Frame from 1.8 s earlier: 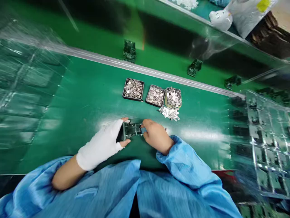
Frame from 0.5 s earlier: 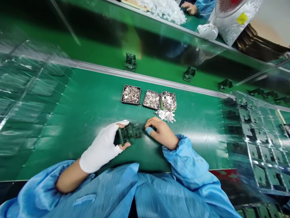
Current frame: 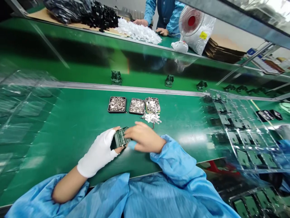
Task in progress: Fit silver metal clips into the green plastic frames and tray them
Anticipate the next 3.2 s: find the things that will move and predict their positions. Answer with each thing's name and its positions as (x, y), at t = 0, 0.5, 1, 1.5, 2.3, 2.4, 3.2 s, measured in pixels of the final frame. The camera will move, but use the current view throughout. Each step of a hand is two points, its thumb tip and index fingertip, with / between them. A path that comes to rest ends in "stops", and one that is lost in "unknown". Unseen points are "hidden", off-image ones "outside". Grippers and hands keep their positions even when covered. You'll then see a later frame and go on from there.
green plastic frame: (121, 137) (123, 140) (123, 140) (124, 138) (124, 139) (124, 140) (127, 138)
flat silver metal clip: hidden (161, 118) (123, 134) (124, 132) (123, 132) hidden hidden
left hand: (122, 143)/(120, 128) (110, 137)/(108, 123) (119, 135)/(120, 136) (120, 132)/(125, 129) (122, 131)/(125, 131) (123, 130)/(124, 131) (113, 134)/(112, 123)
right hand: (132, 140)/(128, 138) (165, 120)/(162, 120) (130, 135)/(123, 135) (129, 132)/(125, 133) (129, 133)/(126, 134) (128, 133)/(125, 132) (126, 146)/(123, 127)

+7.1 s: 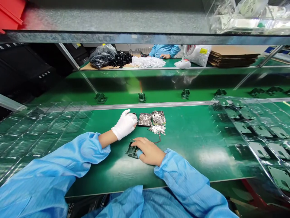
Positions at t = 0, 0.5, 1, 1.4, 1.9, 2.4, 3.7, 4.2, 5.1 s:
small silver metal clip: hidden hidden hidden hidden hidden (139, 127) (141, 131) (142, 132) (141, 135)
left hand: (136, 122)/(136, 125) (128, 118)/(129, 118) (127, 117)/(127, 118) (128, 118)/(128, 119) (128, 116)/(127, 119) (137, 128)/(135, 132) (139, 132)/(138, 135) (141, 133)/(137, 139) (142, 130)/(139, 136)
right hand: (141, 153)/(131, 146) (141, 154)/(130, 152) (133, 156)/(128, 145) (140, 153)/(131, 145) (136, 150)/(133, 138) (140, 131)/(140, 128) (144, 134)/(140, 132) (144, 133)/(142, 134) (143, 132)/(144, 134)

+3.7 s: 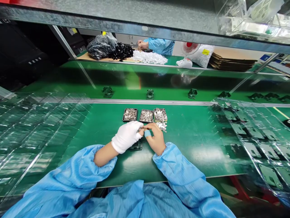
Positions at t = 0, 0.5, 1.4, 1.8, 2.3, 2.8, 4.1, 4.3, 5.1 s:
small silver metal clip: (143, 128) (145, 129) (144, 132) (149, 128) hidden hidden hidden hidden hidden
small silver metal clip: hidden hidden hidden hidden hidden (145, 133) (137, 141) (138, 140) hidden
left hand: (141, 128)/(140, 131) (144, 130)/(140, 135) (145, 127)/(142, 133) (141, 123)/(136, 129) (133, 117)/(132, 118) (145, 132)/(143, 136) (137, 147)/(138, 136) (138, 147)/(138, 136) (136, 139)/(139, 135)
right hand: (147, 131)/(143, 128) (147, 130)/(145, 131) (146, 129)/(146, 130) (150, 129)/(148, 127) (148, 128)/(149, 127) (146, 132)/(147, 132) (141, 140)/(138, 142) stops

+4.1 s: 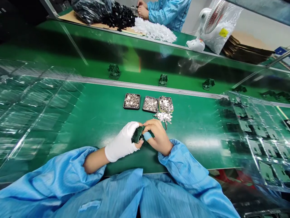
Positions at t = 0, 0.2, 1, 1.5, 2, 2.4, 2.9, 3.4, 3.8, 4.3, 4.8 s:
small silver metal clip: hidden hidden hidden hidden hidden hidden hidden hidden (146, 110) (138, 126) (147, 125)
left hand: (141, 138)/(142, 127) (143, 139)/(143, 127) (140, 130)/(143, 126) (143, 135)/(143, 126) (139, 131)/(139, 129) (138, 130)/(139, 129) (135, 123)/(137, 122) (136, 124)/(138, 122) (135, 121)/(138, 118) (135, 125)/(135, 128) (140, 137)/(141, 127)
right hand: (146, 132)/(144, 134) (147, 131)/(145, 133) (145, 131)/(144, 132) (148, 130)/(145, 130) (146, 134)/(139, 129) (145, 128)/(140, 126) (155, 105)/(152, 105) (155, 104)/(152, 105) (147, 110)/(145, 110) (139, 125)/(138, 128) (150, 123)/(149, 125)

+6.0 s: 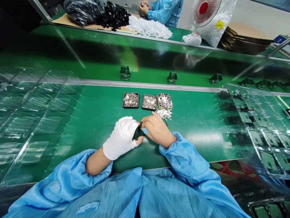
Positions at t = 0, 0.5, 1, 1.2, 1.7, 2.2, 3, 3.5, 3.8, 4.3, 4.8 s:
green plastic frame: (138, 131) (138, 132) (139, 137) (136, 138) (140, 128) (139, 130) (138, 130) (138, 128) (138, 129) (142, 132) (138, 134)
L-shaped metal hex key: (166, 122) (166, 122) (166, 122) (166, 122) (166, 122) (154, 122) (155, 124) (164, 125) stops
flat silver metal clip: hidden hidden hidden hidden hidden hidden hidden hidden hidden (165, 118) (138, 129)
left hand: (143, 135)/(140, 125) (142, 136)/(140, 124) (137, 130)/(134, 135) (136, 131)/(135, 132) (136, 134)/(137, 121) (134, 137)/(134, 123) (134, 137)/(134, 125) (136, 136)/(134, 122) (141, 139)/(139, 120) (142, 140)/(142, 124) (137, 128)/(137, 131)
right hand: (146, 129)/(141, 129) (145, 127)/(141, 126) (140, 133)/(138, 132) (139, 133)/(137, 131) (156, 124)/(152, 124) (153, 130)/(147, 129) (152, 133)/(147, 133) (149, 125)/(147, 125) (146, 137)/(143, 136) (168, 120)/(166, 121) (141, 135)/(135, 134)

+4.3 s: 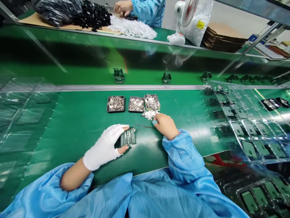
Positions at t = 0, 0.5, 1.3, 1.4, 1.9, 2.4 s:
green plastic frame: (128, 137) (122, 139) (127, 138) (126, 138) (127, 138) (127, 134)
flat silver metal clip: (153, 119) (122, 134) (126, 132) hidden hidden hidden
left hand: (128, 145)/(128, 128) (120, 134)/(121, 137) (125, 131)/(129, 128) (125, 130)/(129, 128) (125, 130)/(126, 124) (112, 122)/(113, 118)
right hand: (156, 121)/(155, 122) (125, 140)/(119, 140) (132, 132)/(127, 132) (132, 133)/(127, 132) (128, 130)/(128, 127) (129, 146)/(124, 125)

